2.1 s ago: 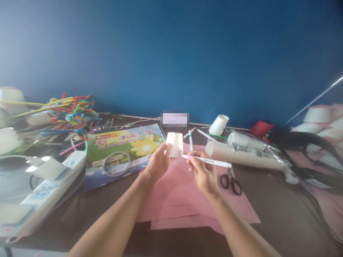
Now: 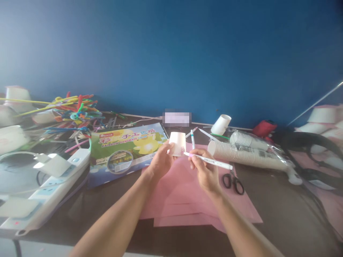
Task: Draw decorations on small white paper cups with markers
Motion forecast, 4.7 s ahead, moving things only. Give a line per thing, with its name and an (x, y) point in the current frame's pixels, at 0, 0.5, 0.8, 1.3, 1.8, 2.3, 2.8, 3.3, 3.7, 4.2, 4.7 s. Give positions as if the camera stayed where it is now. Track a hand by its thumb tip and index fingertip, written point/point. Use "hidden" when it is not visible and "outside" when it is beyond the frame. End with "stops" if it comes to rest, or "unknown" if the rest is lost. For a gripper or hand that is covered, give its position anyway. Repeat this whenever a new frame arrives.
white marker with pink tip: (208, 161) (209, 160) (210, 159) (210, 159) (210, 159) (209, 160) (220, 158) (204, 162) (203, 162) (207, 161) (213, 152)
left hand: (174, 143)/(178, 142) (173, 142)/(177, 140) (173, 141)/(178, 140) (173, 142)/(176, 140) (173, 142)/(177, 140) (172, 141)/(175, 140) (173, 142)/(177, 140) (176, 142)/(183, 137) (177, 142)/(183, 140) (173, 141)/(180, 139) (170, 140)/(175, 139)
right hand: (194, 156)/(191, 155) (194, 155)/(192, 156) (195, 154)/(193, 155) (195, 154)/(193, 154) (195, 154)/(193, 154) (194, 155)/(191, 155) (207, 147)/(204, 141) (191, 152)/(192, 143) (192, 153)/(194, 143) (197, 152)/(197, 141) (201, 145)/(195, 144)

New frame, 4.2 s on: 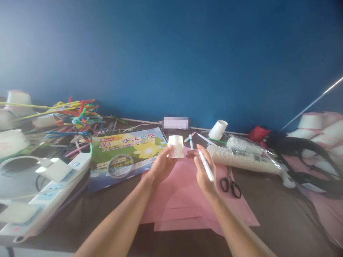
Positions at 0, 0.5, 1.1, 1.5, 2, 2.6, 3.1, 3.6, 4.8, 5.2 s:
white marker with pink tip: (206, 165) (212, 156) (201, 162) (201, 162) (200, 162) (202, 163) (202, 163) (203, 163) (206, 162) (206, 161)
right hand: (196, 156)/(196, 146) (200, 150)/(194, 149) (187, 156)/(184, 157) (186, 157)/(184, 160) (186, 157)/(185, 160) (188, 157)/(186, 160) (187, 156)/(186, 160) (189, 157)/(187, 160) (191, 156)/(189, 159) (192, 154)/(190, 157)

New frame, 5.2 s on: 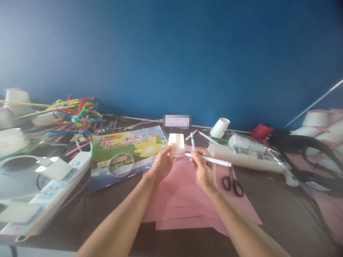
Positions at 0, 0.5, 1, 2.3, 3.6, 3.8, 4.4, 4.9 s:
white paper cup with pink drawing: (176, 145) (177, 144) (177, 145) (177, 145) (186, 151) stops
white marker with pink tip: (208, 159) (208, 159) (208, 159) (215, 159) (205, 157) (206, 158) (200, 160) (197, 160)
left hand: (174, 143)/(179, 145) (174, 143)/(178, 145) (174, 143)/(178, 145) (174, 143)/(181, 142) (167, 140)/(171, 143) (168, 141)/(171, 143) (172, 144)/(175, 145) (171, 142)/(174, 149)
right hand: (194, 152)/(192, 156) (193, 153)/(191, 156) (194, 153)/(192, 157) (203, 145)/(201, 142) (193, 149)/(197, 142) (194, 150)/(198, 142) (189, 153)/(198, 140) (187, 155)/(192, 142)

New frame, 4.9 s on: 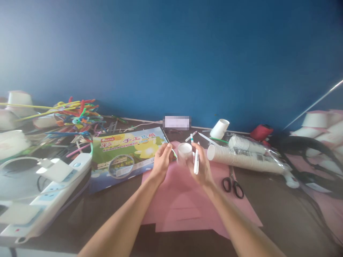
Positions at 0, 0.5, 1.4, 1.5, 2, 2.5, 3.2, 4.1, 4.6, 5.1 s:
white paper cup with pink drawing: (185, 153) (188, 154) (187, 150) (187, 151) (187, 154) (188, 150) (188, 150) (185, 143) stops
white marker with pink tip: (197, 161) (203, 162) (196, 168) (197, 168) (196, 161) (194, 158) (194, 157) (198, 156) (194, 158) (195, 159)
small white marker cap: hidden hidden (180, 154) (180, 155) (167, 145) hidden hidden hidden (168, 147) (175, 135)
left hand: (171, 144)/(174, 150) (175, 146)/(177, 159) (183, 154)/(182, 156) (179, 151)/(178, 153) (168, 148)/(170, 143) (169, 156)/(172, 151) (167, 154)/(170, 150) (169, 152)/(171, 144) (171, 150)/(171, 140) (174, 135)/(176, 130)
right hand: (187, 157)/(192, 144) (195, 155)/(201, 142) (187, 159)/(189, 149) (188, 159)/(190, 149) (190, 156)/(194, 143) (188, 154)/(193, 142) (188, 153)/(193, 141) (191, 152)/(198, 139) stops

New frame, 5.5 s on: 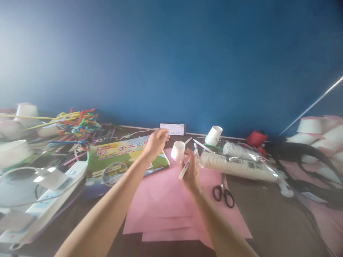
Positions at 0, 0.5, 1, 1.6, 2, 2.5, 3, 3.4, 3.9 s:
white marker with pink tip: (185, 168) (186, 168) (187, 167) (194, 202) (191, 204) (191, 205) (191, 205) (189, 208) (215, 212)
colorful craft paper booklet: (123, 165) (123, 165) (123, 165) (120, 167) (122, 161) (122, 154) (118, 152) stops
right hand: (183, 161)/(186, 149) (182, 162)/(187, 150) (184, 159)/(189, 147) (187, 198)/(191, 181) (181, 201)/(189, 184) (182, 201)/(190, 184) (182, 201)/(189, 184) (182, 203)/(187, 188) (203, 201)/(203, 189)

